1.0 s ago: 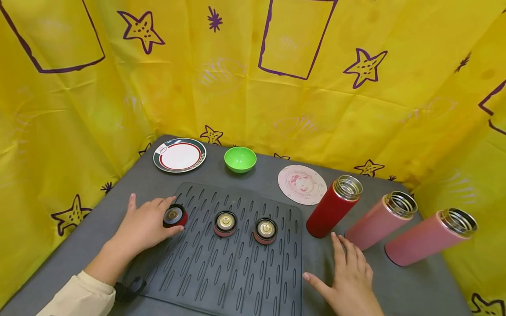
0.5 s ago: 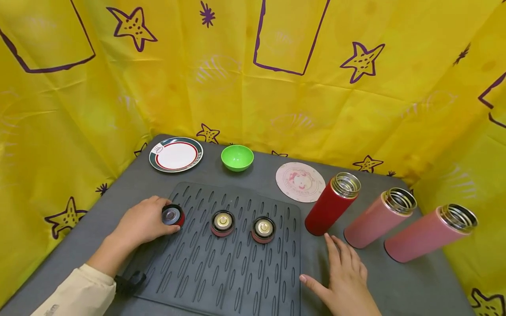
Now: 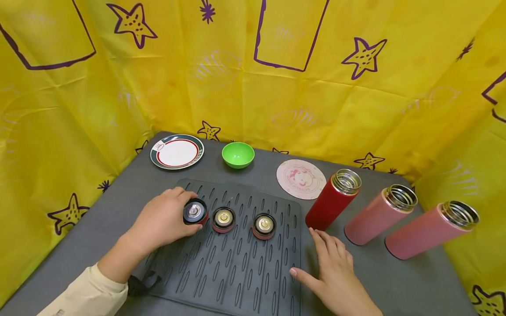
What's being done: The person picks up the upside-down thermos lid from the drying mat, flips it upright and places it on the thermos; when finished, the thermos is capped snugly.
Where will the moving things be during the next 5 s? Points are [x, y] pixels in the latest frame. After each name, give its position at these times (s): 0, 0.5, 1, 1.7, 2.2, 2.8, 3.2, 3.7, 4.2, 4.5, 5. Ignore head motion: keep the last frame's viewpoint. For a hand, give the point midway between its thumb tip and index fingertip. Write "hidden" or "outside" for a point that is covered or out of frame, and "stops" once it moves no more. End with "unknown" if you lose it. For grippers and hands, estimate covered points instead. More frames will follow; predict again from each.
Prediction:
red thermos lid: [195, 212] [251, 228] [281, 239] [294, 228] [304, 212] [349, 170] [350, 173] stops
left hand: [193, 214] [252, 232] [282, 242] [291, 224] [306, 216] [351, 172] [351, 176] stops
right hand: [298, 251] [273, 246] [280, 243] [302, 231] [325, 221] [337, 198] [331, 199] stops

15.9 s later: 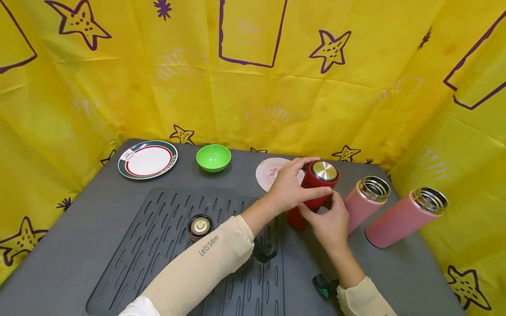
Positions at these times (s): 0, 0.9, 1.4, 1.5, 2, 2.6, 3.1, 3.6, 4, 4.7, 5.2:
left hand: [324, 174] [324, 175] [324, 174] [324, 173] [324, 174] [325, 173] [322, 175] [321, 176] [321, 176] [302, 179] [228, 205]
right hand: [308, 198] [307, 198] [310, 200] [310, 200] [304, 198] [305, 197] [306, 197] [305, 197] [306, 196] [312, 204] [309, 230]

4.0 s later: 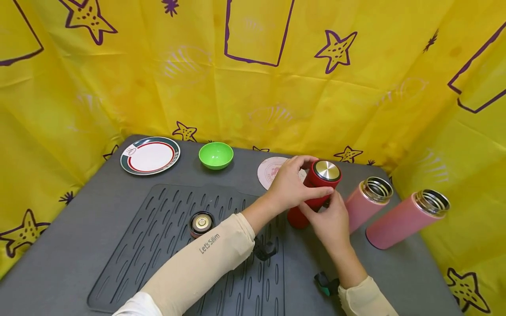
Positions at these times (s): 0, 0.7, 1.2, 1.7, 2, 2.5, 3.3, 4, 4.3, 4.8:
pink thermos lid: [202, 224] [202, 224] [202, 223] [202, 223] [201, 223] [207, 215] [255, 232] [269, 226] [275, 225] [282, 230]
left hand: [324, 176] [306, 177] [231, 202] [200, 225] [199, 225] [207, 217] [253, 236] [265, 232] [267, 226] [281, 232]
right hand: [309, 195] [314, 203] [311, 229] [295, 230] [293, 230] [284, 230] [259, 238] [271, 232] [280, 229] [289, 230]

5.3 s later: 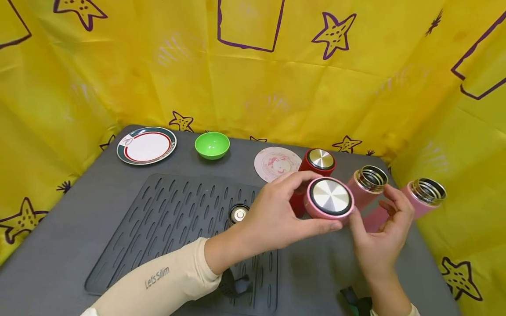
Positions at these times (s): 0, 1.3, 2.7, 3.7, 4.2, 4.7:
pink thermos lid: [329, 200] [379, 173] stops
left hand: [331, 207] [384, 173] stops
right hand: [368, 198] [358, 197] [354, 196] [353, 200] unknown

